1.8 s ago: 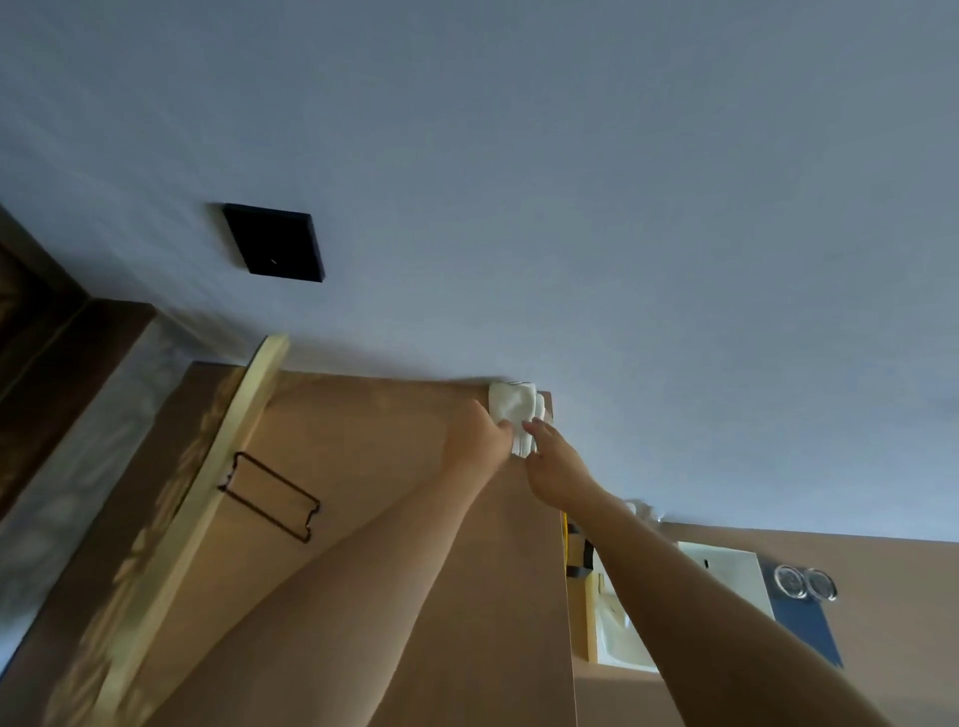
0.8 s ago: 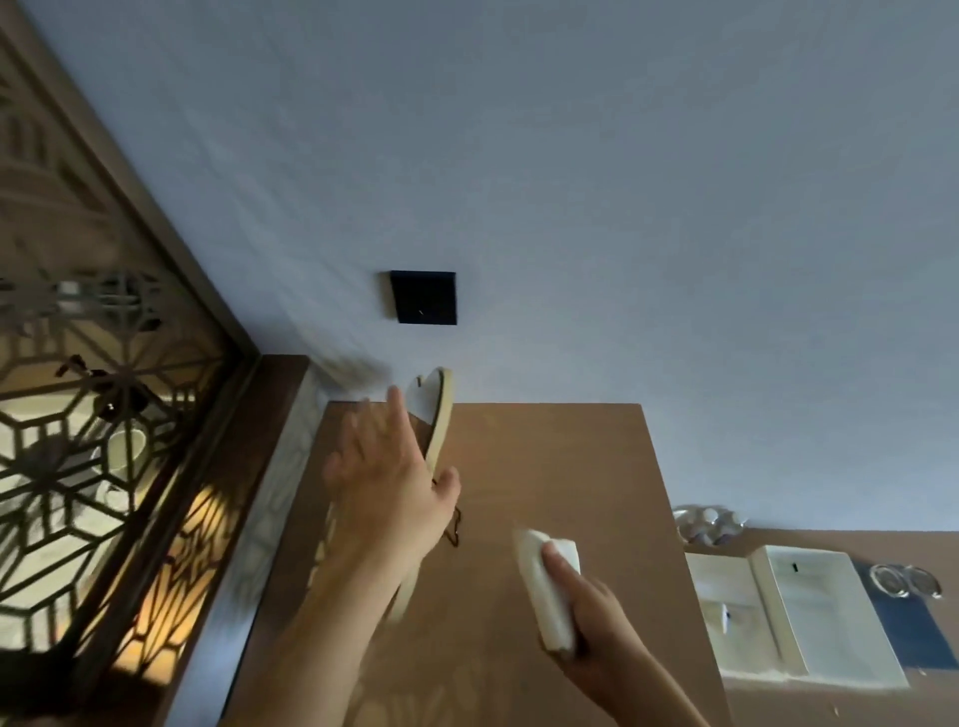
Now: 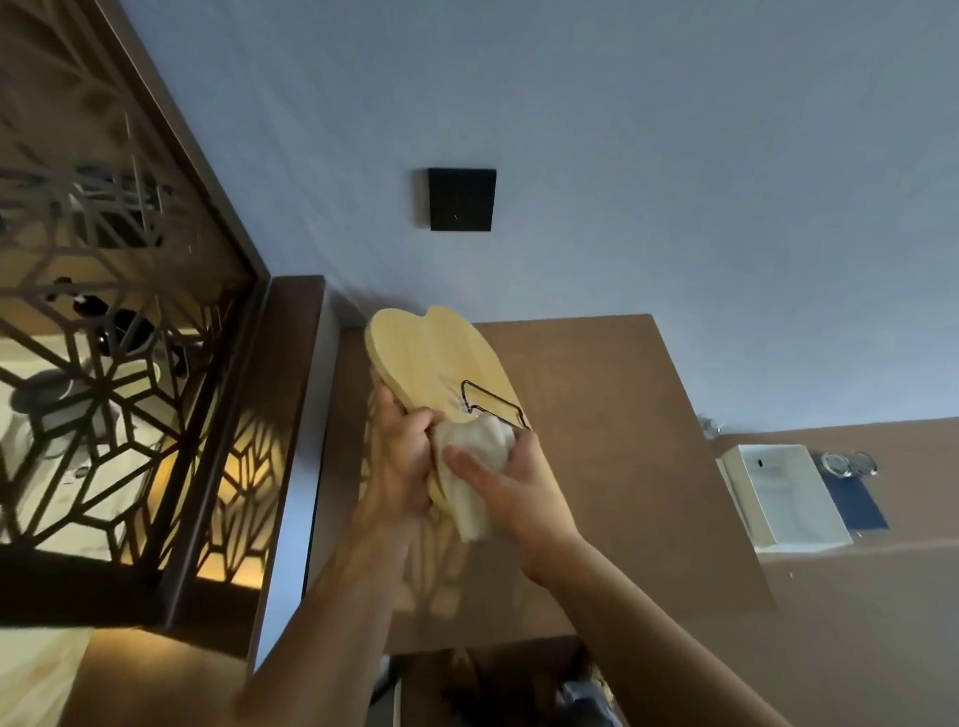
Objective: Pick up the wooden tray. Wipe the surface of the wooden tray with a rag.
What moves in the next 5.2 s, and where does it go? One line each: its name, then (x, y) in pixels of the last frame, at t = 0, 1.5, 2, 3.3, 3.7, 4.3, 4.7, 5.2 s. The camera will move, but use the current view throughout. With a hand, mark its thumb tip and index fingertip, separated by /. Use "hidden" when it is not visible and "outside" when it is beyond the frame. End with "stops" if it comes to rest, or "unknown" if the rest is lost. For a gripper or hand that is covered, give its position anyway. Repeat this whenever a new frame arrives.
cloud-shaped wooden tray with wire stand: (454, 402) (443, 441) (454, 441) (451, 449) (456, 433) (450, 431) (451, 451) (444, 440)
white rag: (470, 468) (531, 470) (578, 475) (564, 470) (421, 493) (429, 493) (568, 477) (482, 479)
left hand: (438, 413)/(410, 361) (365, 416)/(338, 397) (374, 412)/(354, 396) (361, 418)/(357, 401) (366, 426)/(366, 409) (365, 423)/(361, 404) (355, 417)/(346, 406) (359, 418)/(351, 402)
right hand: (444, 449)/(481, 434) (516, 447)/(542, 455) (571, 453)/(595, 460) (559, 452)/(583, 460) (406, 478)/(437, 473) (418, 468)/(447, 462) (566, 457)/(588, 476) (473, 458)/(497, 460)

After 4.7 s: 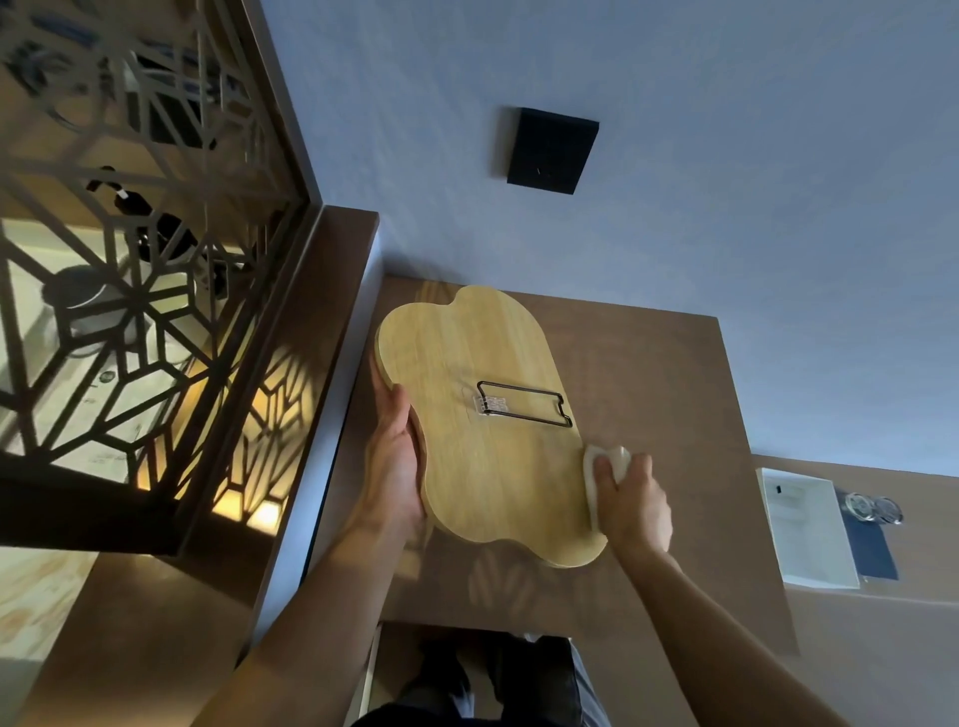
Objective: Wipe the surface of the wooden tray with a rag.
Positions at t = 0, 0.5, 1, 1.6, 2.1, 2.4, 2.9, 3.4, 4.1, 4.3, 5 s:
cloud-shaped wooden tray with wire stand: (487, 427) (481, 414) (490, 427) (482, 420) (476, 378) (480, 401) (483, 419) (469, 438) (470, 445) (483, 416) (477, 489)
white rag: (602, 477) (517, 464) (502, 308) (451, 521) (410, 402) (442, 443) (432, 525) (397, 317) (397, 323) (416, 441) (398, 383)
left hand: (396, 375)/(385, 360) (401, 377)/(392, 357) (400, 374)/(376, 346) (384, 386)/(382, 365) (400, 385)/(394, 362) (388, 382)/(387, 356) (388, 390)/(404, 371) (387, 379)/(406, 369) (385, 373)/(372, 356) (395, 392)/(401, 372) (398, 385)/(394, 379)
right hand: (605, 456)/(625, 479) (513, 441)/(536, 447) (502, 319)/(514, 297) (493, 530)/(455, 501) (446, 428)/(420, 407) (470, 463)/(448, 423) (464, 547)/(438, 534) (425, 338)/(405, 325) (431, 342)/(406, 326) (463, 464)/(424, 451) (448, 408)/(407, 390)

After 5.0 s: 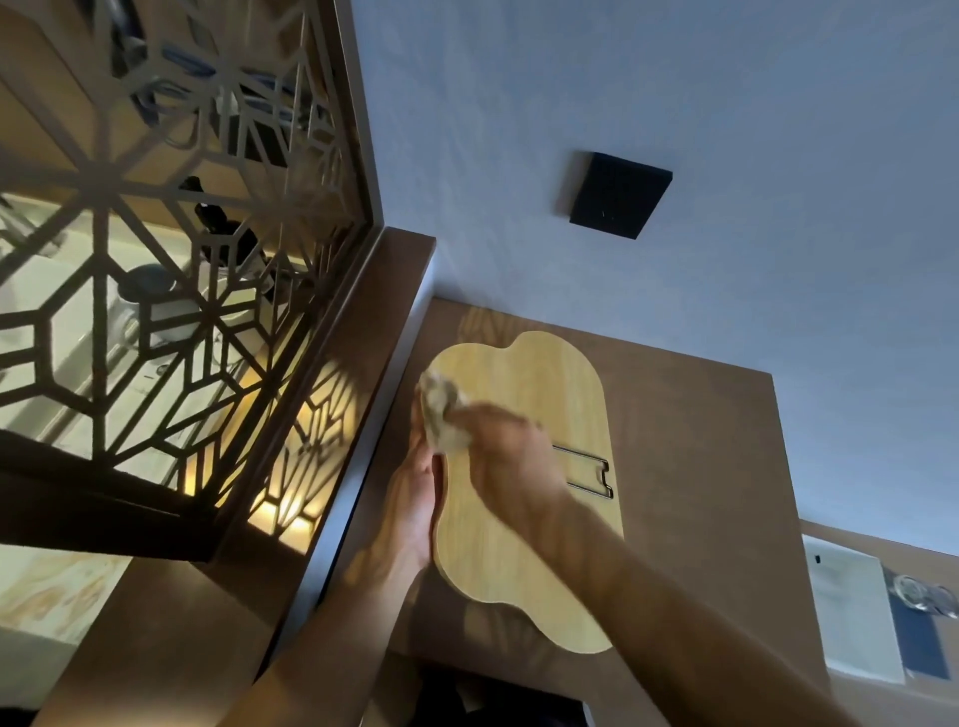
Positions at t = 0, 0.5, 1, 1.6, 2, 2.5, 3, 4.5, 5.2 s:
cloud-shaped wooden tray with wire stand: (509, 532) (514, 489) (521, 476) (517, 468) (516, 478) (528, 471) stops
white rag: (442, 414) (475, 346) (457, 563) (456, 523) (476, 364) (609, 378) (601, 390) (612, 382) (626, 402)
left hand: (442, 416)/(435, 405) (435, 409)/(429, 393) (429, 413)/(435, 406) (433, 418)/(452, 410) (456, 423)/(427, 380) (480, 452)/(445, 379) (480, 452)/(443, 375) stops
right hand: (490, 446)/(450, 422) (512, 380)/(488, 352) (504, 596)/(457, 559) (491, 555)/(455, 550) (475, 353)/(494, 355) (607, 364)/(626, 380) (603, 379)/(622, 391) (617, 368)/(635, 385) (623, 390)/(648, 402)

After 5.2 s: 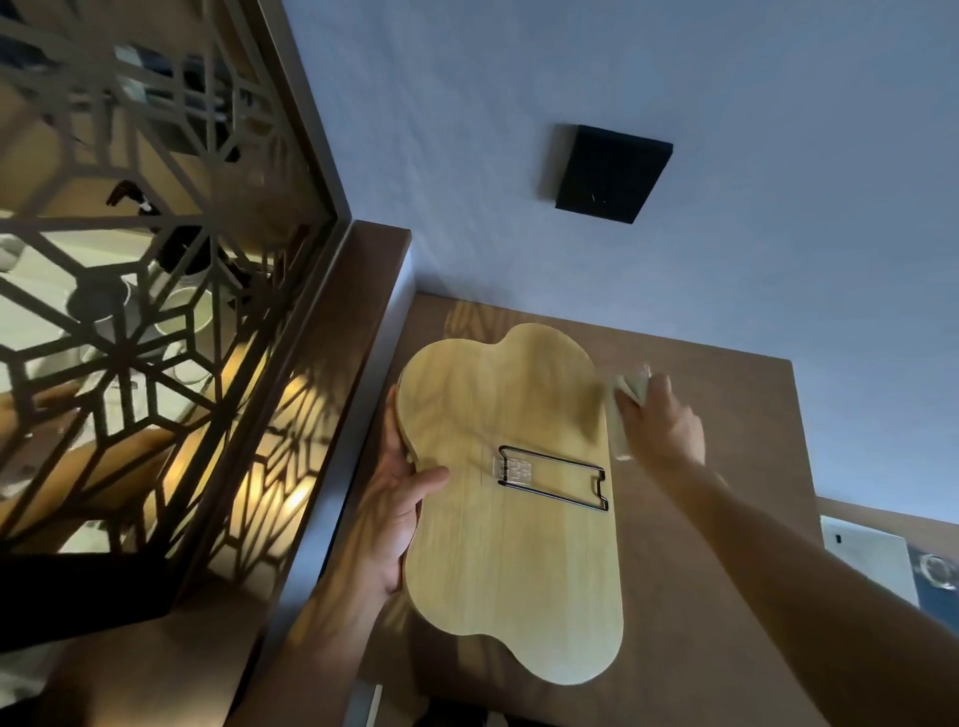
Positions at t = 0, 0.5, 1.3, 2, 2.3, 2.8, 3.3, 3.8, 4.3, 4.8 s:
white rag: (626, 405) (577, 393) (612, 419) (607, 405) (535, 441) (620, 478) (601, 483) (528, 456) (561, 456) (623, 481)
right hand: (623, 392)/(650, 403) (574, 386)/(598, 397) (613, 411)/(635, 421) (610, 399)/(631, 413) (535, 426)/(562, 437) (628, 463)/(649, 481) (608, 464)/(623, 488) (530, 441)/(558, 458) (564, 439)/(588, 453) (631, 464)/(655, 484)

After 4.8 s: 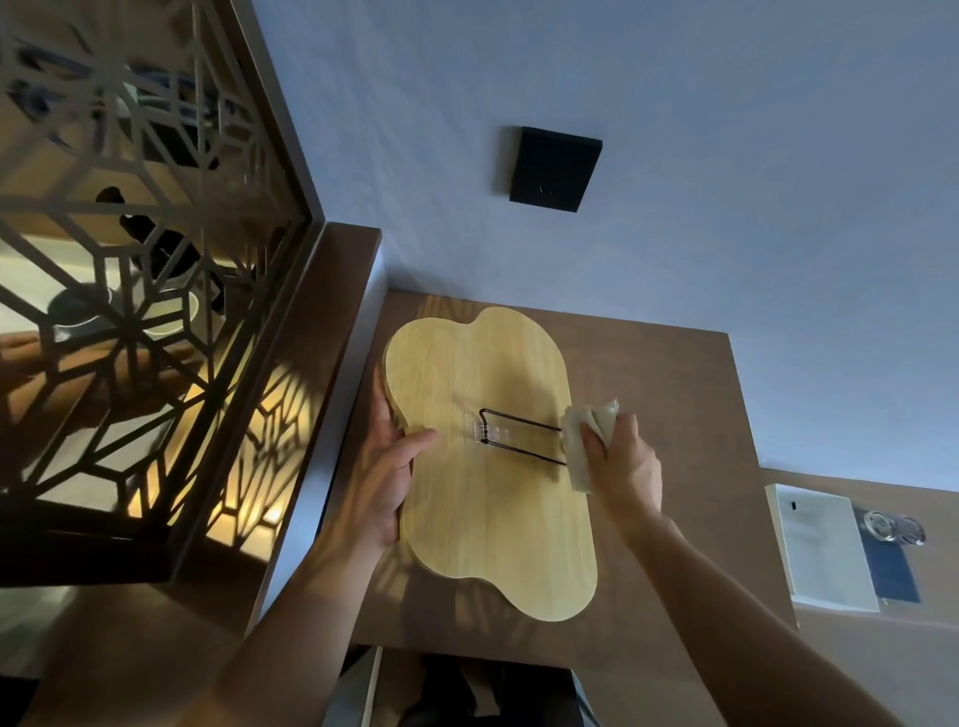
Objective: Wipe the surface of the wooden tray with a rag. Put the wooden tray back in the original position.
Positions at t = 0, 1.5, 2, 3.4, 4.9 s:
cloud-shaped wooden tray with wire stand: (491, 462) (487, 463) (492, 461) (506, 442) (518, 375)
white rag: (586, 439) (519, 412) (593, 444) (580, 487) (769, 380)
left hand: (434, 426)/(387, 360) (447, 434)/(395, 358) (433, 431)/(384, 364) (493, 387)/(444, 281) (765, 350)/(699, 308)
right hand: (591, 423)/(614, 439) (525, 394)/(544, 410) (603, 430)/(623, 448) (541, 433)/(548, 414) (783, 340)/(755, 339)

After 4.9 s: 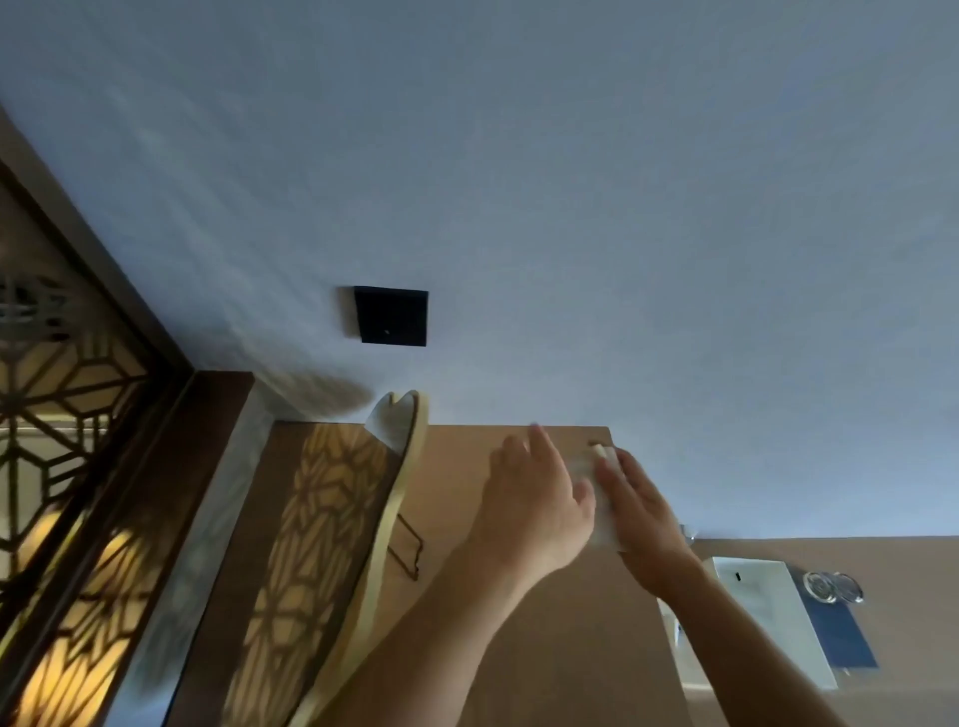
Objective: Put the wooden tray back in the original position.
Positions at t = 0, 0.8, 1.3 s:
white rag: (599, 495) (587, 444) (589, 448)
left hand: (579, 473)/(530, 431) (584, 454)/(576, 451) (579, 442)/(557, 446)
right hand: (602, 456)/(585, 454) (603, 432)/(607, 433) (605, 430)/(629, 451)

